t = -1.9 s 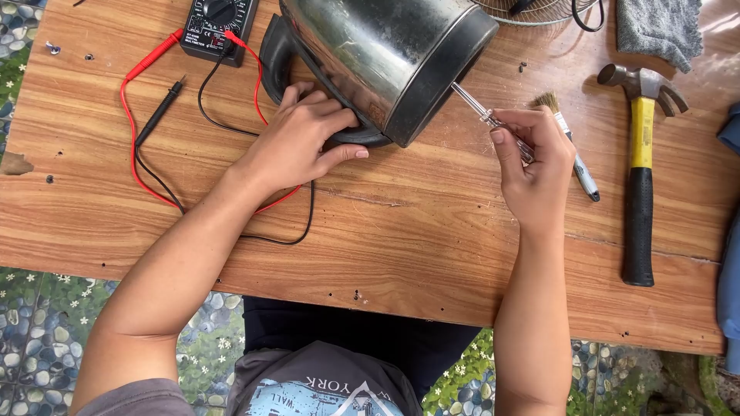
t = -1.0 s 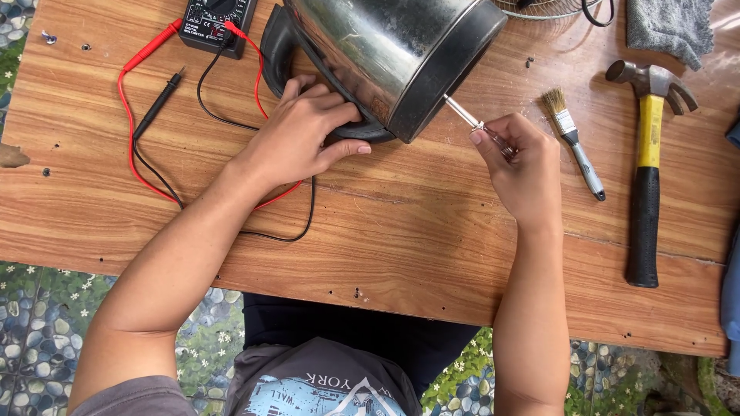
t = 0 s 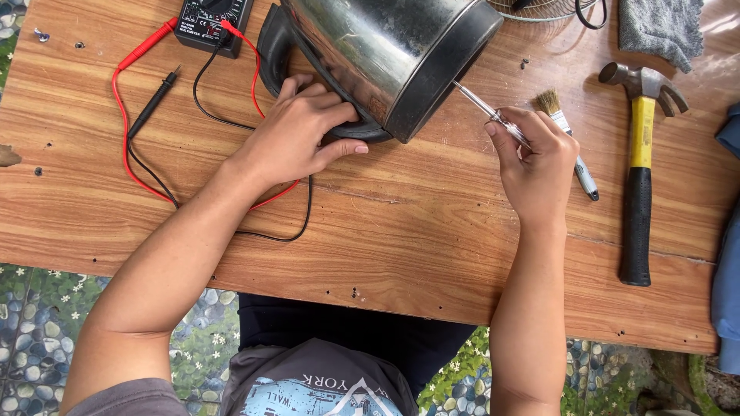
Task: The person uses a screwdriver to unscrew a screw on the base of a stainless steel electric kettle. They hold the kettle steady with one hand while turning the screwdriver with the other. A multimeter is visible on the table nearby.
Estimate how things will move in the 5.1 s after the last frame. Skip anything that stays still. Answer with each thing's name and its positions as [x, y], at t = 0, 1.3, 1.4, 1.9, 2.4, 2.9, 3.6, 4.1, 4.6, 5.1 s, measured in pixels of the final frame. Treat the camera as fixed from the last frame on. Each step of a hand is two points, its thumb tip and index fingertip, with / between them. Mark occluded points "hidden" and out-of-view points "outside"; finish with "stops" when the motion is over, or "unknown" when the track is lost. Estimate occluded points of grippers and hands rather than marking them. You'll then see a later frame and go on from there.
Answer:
clear-handled tester screwdriver: [496, 117] [481, 116] [486, 114] [492, 109] [488, 111] [477, 129] [484, 117] [492, 116] [485, 127] [480, 131]
right hand: [488, 122]/[496, 118] [475, 119]/[492, 118] [477, 121]/[497, 118] [494, 112]/[504, 109] [501, 110]/[492, 116] [470, 141]/[484, 138] [478, 123]/[492, 125] [488, 122]/[504, 121] [478, 134]/[496, 130] [472, 139]/[487, 138]

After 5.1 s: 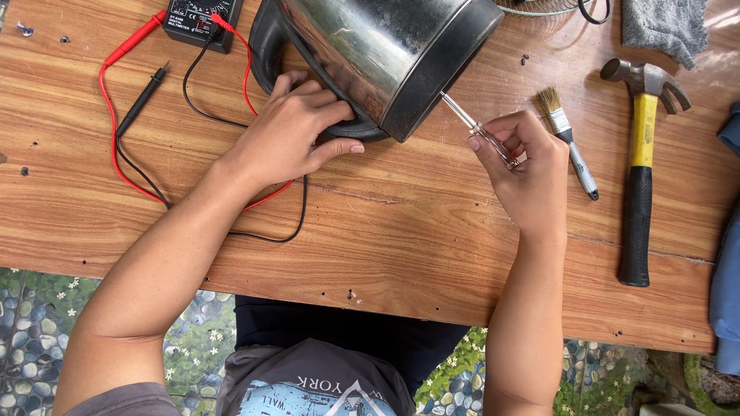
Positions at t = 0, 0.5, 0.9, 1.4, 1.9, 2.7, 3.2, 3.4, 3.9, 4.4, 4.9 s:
clear-handled tester screwdriver: [479, 129] [492, 119] [489, 120] [480, 123] [485, 121] [487, 116] [489, 116] [483, 120] [489, 117] [487, 119] [484, 120]
right hand: [471, 138]/[486, 137] [485, 128]/[503, 123] [482, 126]/[499, 129] [472, 129]/[485, 133] [477, 122]/[487, 130] [481, 117]/[489, 121] [483, 118]/[491, 120] [478, 121]/[486, 128] [485, 118]/[492, 125] [481, 120]/[489, 126] [479, 123]/[488, 131]

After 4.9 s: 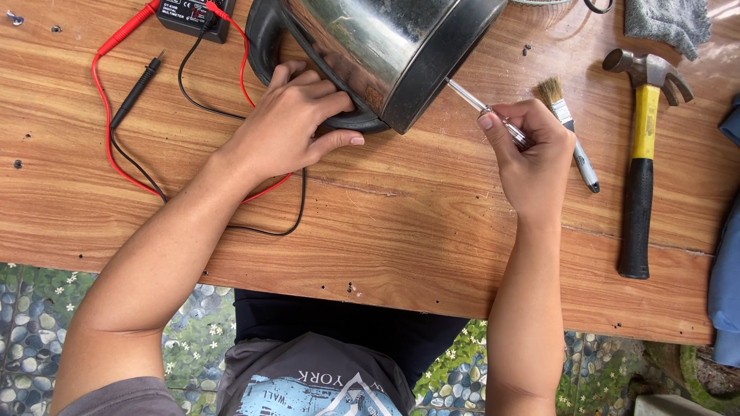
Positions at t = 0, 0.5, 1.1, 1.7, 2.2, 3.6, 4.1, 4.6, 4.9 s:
right hand: [481, 113]/[490, 122] [484, 115]/[490, 123] [487, 110]/[494, 120] [487, 113]/[497, 123] [494, 112]/[506, 120] [490, 109]/[499, 119] [484, 115]/[497, 125] [490, 113]/[499, 120] [477, 123]/[488, 130]

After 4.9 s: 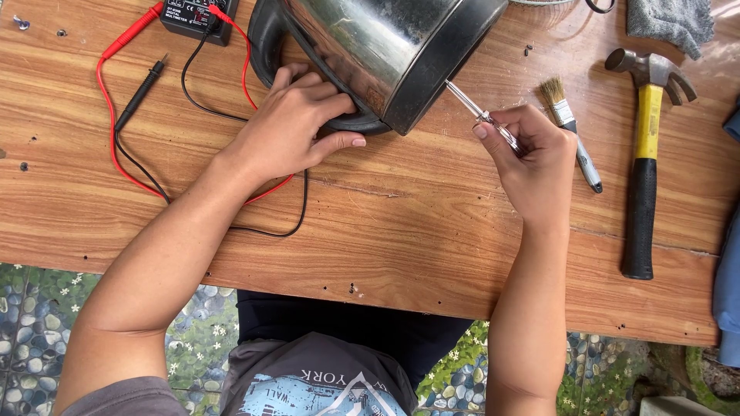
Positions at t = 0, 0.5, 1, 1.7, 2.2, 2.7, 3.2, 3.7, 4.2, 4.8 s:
clear-handled tester screwdriver: [484, 117] [480, 119] [483, 115] [513, 105] [497, 105] [517, 102] [489, 104] [496, 104] [485, 113] [474, 121]
right hand: [479, 124]/[489, 131] [473, 129]/[489, 132] [478, 114]/[490, 130] [501, 106]/[527, 109] [491, 107]/[507, 101] [511, 106]/[528, 105] [485, 105]/[497, 111] [508, 108]/[502, 107] [498, 124]/[496, 116] [486, 113]/[482, 142]

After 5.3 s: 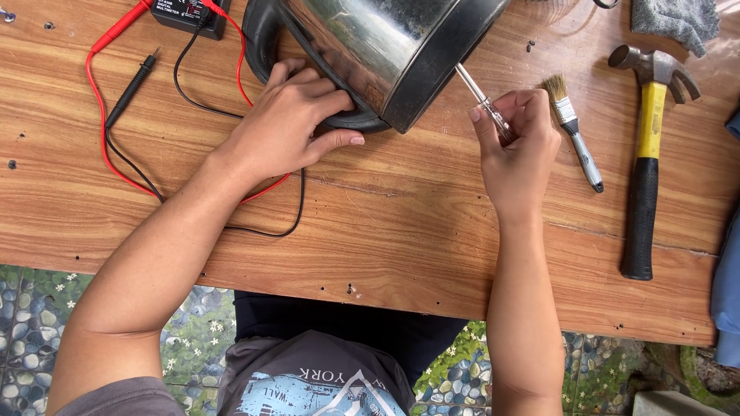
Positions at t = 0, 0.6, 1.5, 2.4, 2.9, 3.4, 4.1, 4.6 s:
clear-handled tester screwdriver: [487, 104] [506, 107] [497, 115] [524, 15] [510, 39] [526, 26] [539, 28] [515, 36]
right hand: [475, 108]/[501, 114] [500, 111]/[517, 117] [487, 120]/[512, 108] [496, 19]/[516, 20] [480, 53]/[502, 40] [490, 39]/[513, 30] [514, 33]/[534, 23] [490, 47]/[506, 40]

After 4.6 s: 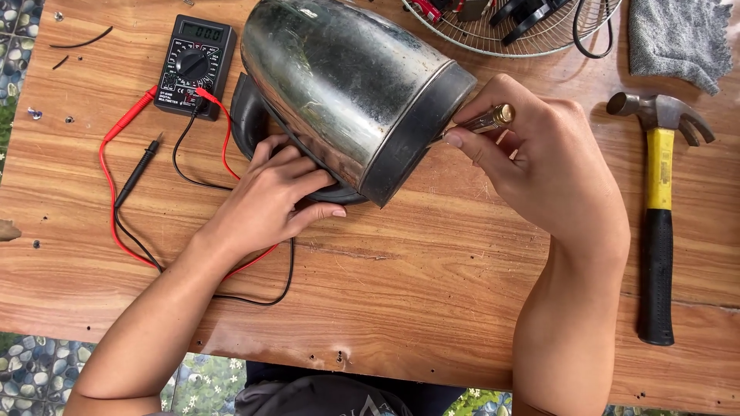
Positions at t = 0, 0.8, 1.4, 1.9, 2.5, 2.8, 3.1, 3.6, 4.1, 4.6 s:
clear-handled tester screwdriver: [474, 125] [487, 144] [487, 152] [488, 144] [466, 112] [467, 118] [483, 113] [478, 122] [470, 123] [465, 129]
right hand: [450, 135]/[466, 128] [485, 154]/[494, 148] [490, 164]/[494, 160] [489, 155]/[489, 150] [467, 115]/[478, 99] [463, 127]/[468, 110] [481, 103]/[501, 105] [479, 123]/[497, 115] [468, 126]/[475, 113] [467, 126]/[472, 122]

